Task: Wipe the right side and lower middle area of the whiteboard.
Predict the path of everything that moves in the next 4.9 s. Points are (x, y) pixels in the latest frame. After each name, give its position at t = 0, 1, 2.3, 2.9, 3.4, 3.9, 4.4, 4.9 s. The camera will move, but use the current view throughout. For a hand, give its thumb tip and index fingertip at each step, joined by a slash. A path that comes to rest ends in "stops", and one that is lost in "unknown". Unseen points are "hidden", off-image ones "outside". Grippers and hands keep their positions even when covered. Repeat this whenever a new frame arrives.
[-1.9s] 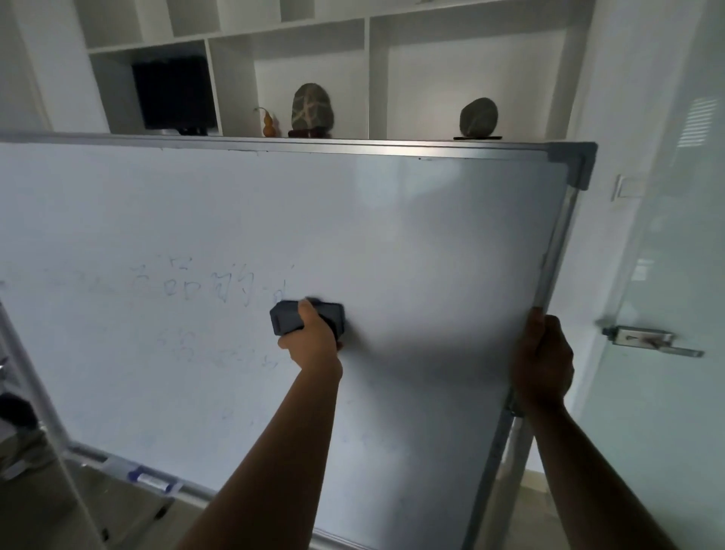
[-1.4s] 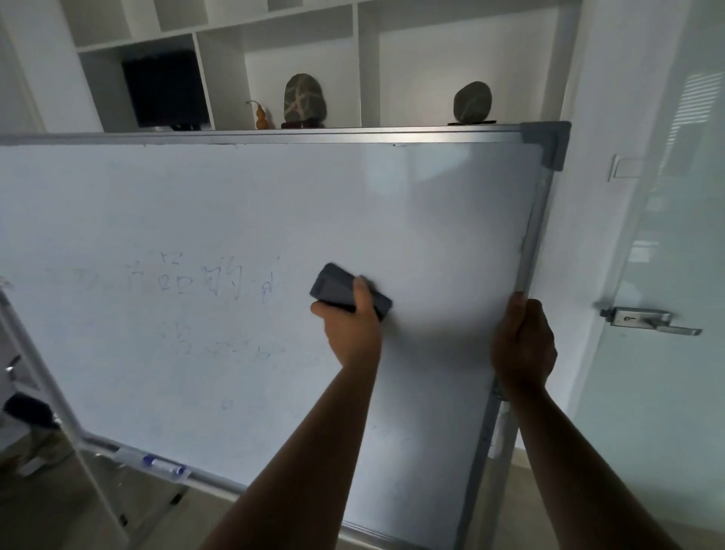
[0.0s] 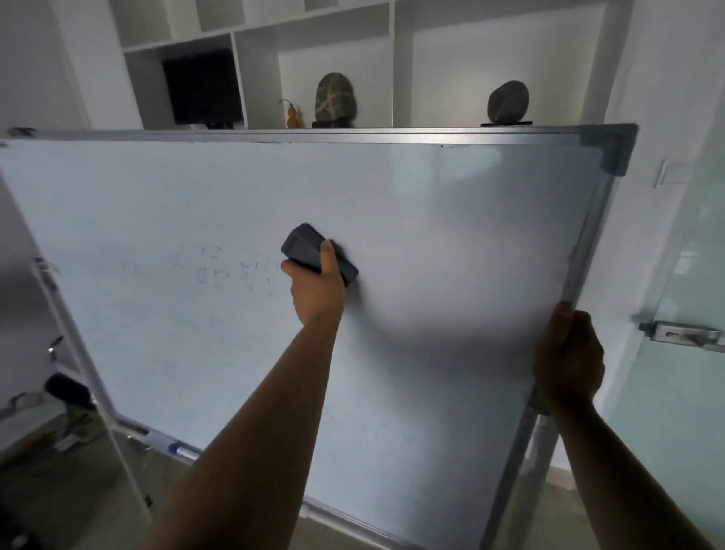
black whiteboard eraser: (319, 255) (306, 317) (276, 298) (250, 278) (289, 264) (257, 281) (293, 271) (266, 280)
left hand: (324, 244)/(305, 261) (303, 301)/(306, 327) (257, 314)/(286, 321) (185, 312)/(190, 313) (216, 287)/(217, 288) (224, 287)/(219, 284) (213, 286)/(219, 266) (209, 330)/(226, 299)
right hand: (569, 309)/(550, 328) (566, 305)/(552, 326) (265, 307)/(275, 304) (239, 286)/(264, 280) (270, 266)/(303, 273) (260, 299)/(269, 272) (270, 284)/(307, 272) (264, 297)/(277, 270)

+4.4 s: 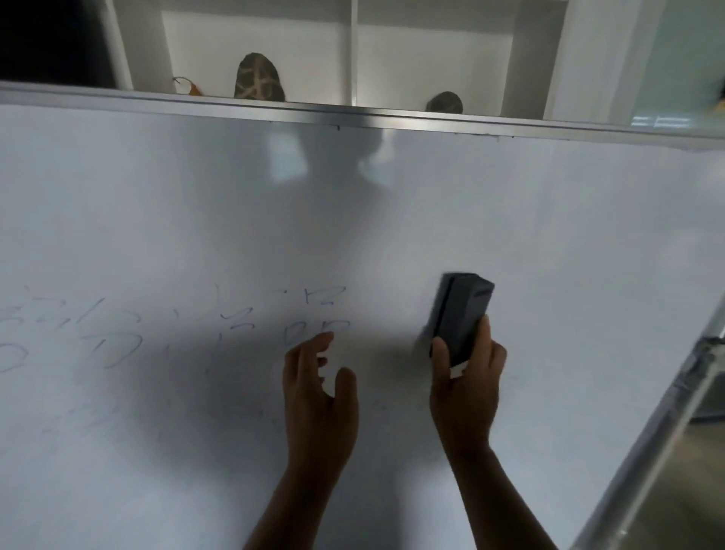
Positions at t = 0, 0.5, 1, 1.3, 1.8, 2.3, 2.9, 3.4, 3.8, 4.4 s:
black whiteboard eraser: (462, 316) (402, 337) (390, 355) (391, 354) (441, 297) (367, 320) (391, 295) (335, 338) (379, 290) (381, 292)
left hand: (342, 368)/(334, 331) (370, 446)/(380, 384) (283, 422)/(286, 375) (203, 418)/(247, 377) (189, 419)/(235, 374) (274, 319)/(249, 260) (265, 269)/(260, 221) (253, 279)/(257, 227) (253, 281)/(258, 229) (259, 280)/(261, 230)
right hand: (433, 343)/(475, 314) (404, 362)/(423, 319) (400, 374)/(408, 335) (404, 371)/(412, 331) (421, 324)/(461, 294) (374, 339)/(385, 296) (386, 323)/(412, 284) (348, 358)/(349, 313) (374, 320)/(403, 277) (378, 316)/(392, 283)

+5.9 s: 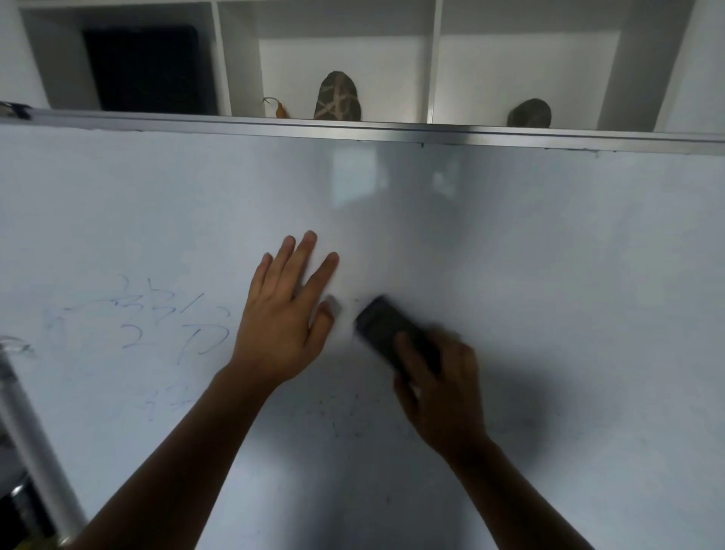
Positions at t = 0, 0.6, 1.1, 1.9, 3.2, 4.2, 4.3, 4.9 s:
black whiteboard eraser: (398, 338) (369, 358) (394, 351) (414, 347) (338, 349) (362, 317) (297, 340) (286, 331)
left hand: (327, 298)/(330, 254) (314, 302)/(330, 257) (376, 390)/(367, 336) (391, 417)/(391, 380) (259, 315)/(260, 256) (221, 294)/(234, 236) stops
right hand: (401, 362)/(406, 327) (382, 374)/(370, 339) (406, 377)/(405, 333) (394, 359)/(434, 321) (340, 361)/(342, 326) (345, 337)/(375, 312) (299, 358)/(308, 323) (290, 346)/(294, 312)

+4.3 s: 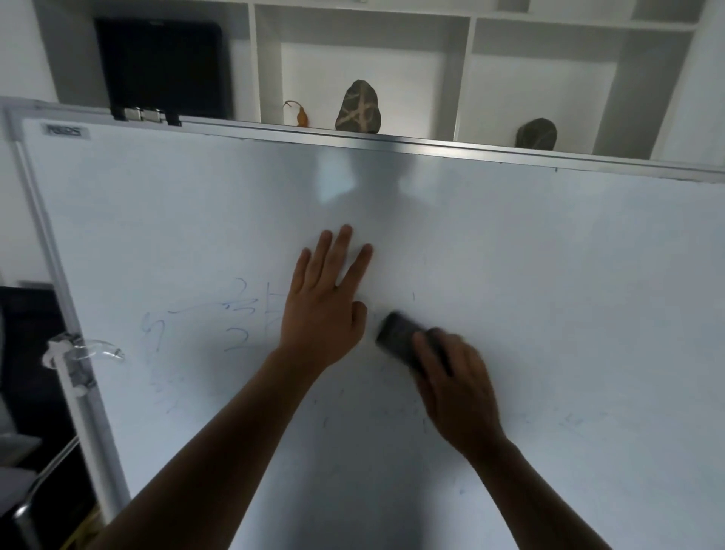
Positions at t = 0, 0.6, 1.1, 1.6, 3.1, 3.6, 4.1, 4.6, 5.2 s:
black whiteboard eraser: (415, 345) (406, 336) (422, 294) (452, 299) (406, 322) (414, 318) (417, 339) (432, 358) (385, 358)
left hand: (352, 301)/(363, 244) (353, 303)/(362, 248) (339, 301)/(357, 245) (350, 286)/(354, 252) (331, 303)/(343, 258) (324, 305)/(335, 264) (327, 309)/(337, 266) (335, 321)/(345, 279) (317, 329)/(326, 285)
right hand: (418, 362)/(425, 328) (411, 350)/(413, 318) (428, 313)/(439, 286) (443, 318)/(462, 303) (403, 342)/(414, 316) (404, 339)/(419, 313) (411, 358)/(422, 337) (426, 381)/(437, 357) (392, 374)/(384, 345)

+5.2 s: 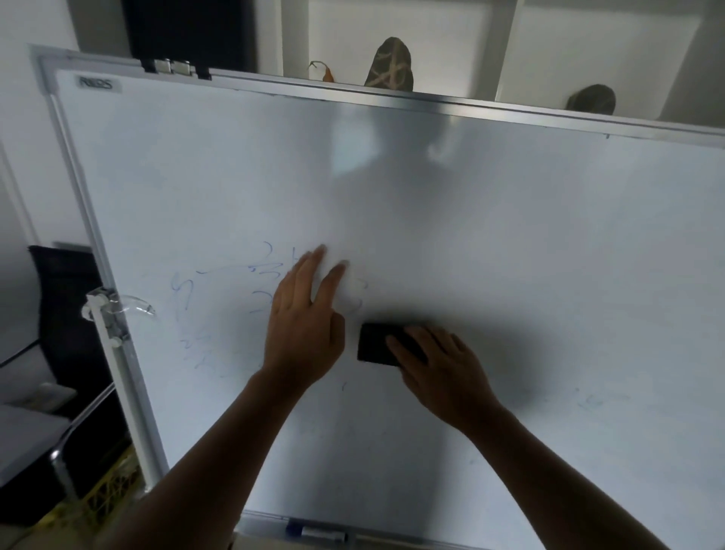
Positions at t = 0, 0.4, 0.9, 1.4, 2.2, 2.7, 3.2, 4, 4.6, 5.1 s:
black whiteboard eraser: (399, 346) (415, 309) (392, 299) (378, 303) (359, 331) (362, 328) (358, 312) (367, 275) (350, 271) (343, 279)
left hand: (326, 311)/(338, 263) (324, 325)/(332, 271) (284, 352)/(277, 303) (320, 351)/(309, 306) (306, 395)/(327, 377) (264, 383)/(289, 356) (305, 354)/(317, 332) (159, 331)/(146, 320) (133, 299)/(107, 285) (116, 283)/(105, 281)
right hand: (405, 363)/(399, 332) (422, 323)/(410, 300) (399, 310)/(384, 290) (385, 313)/(369, 292) (374, 333)/(351, 316) (378, 328)/(356, 310) (374, 314)/(352, 295) (373, 294)/(355, 270) (361, 287)/(345, 262) (351, 294)/(334, 270)

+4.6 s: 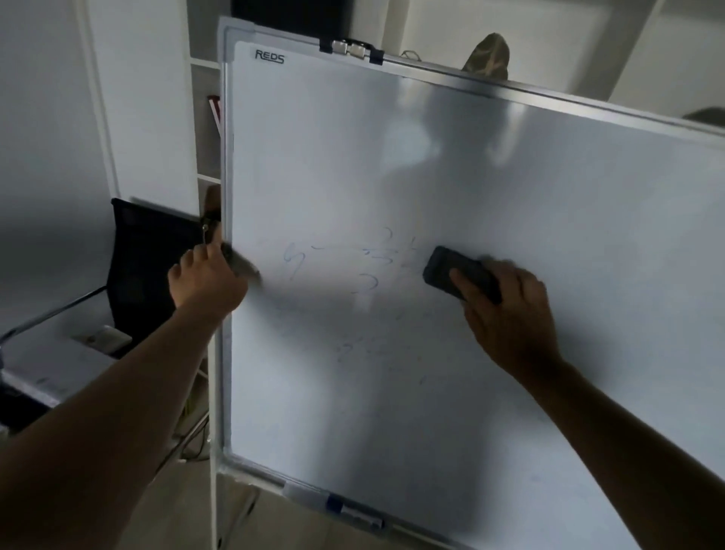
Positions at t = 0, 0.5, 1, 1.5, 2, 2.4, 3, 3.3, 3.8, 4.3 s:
black whiteboard eraser: (461, 276) (452, 282) (463, 290) (467, 284) (424, 314) (393, 302) (336, 292) (337, 291) (383, 282) (415, 287)
left hand: (235, 267)/(212, 249) (223, 249)/(211, 246) (225, 252)/(212, 253) (229, 250)/(220, 256) (228, 254)/(221, 254) (228, 255)/(221, 253) stops
right hand: (469, 294)/(459, 266) (457, 299)/(445, 272) (461, 313)/(455, 283) (449, 303)/(463, 271) (391, 315)/(435, 311) (362, 307)/(394, 297) (332, 308)/(354, 284) (330, 305)/(354, 280) (365, 291)/(398, 271) (395, 289)/(422, 279)

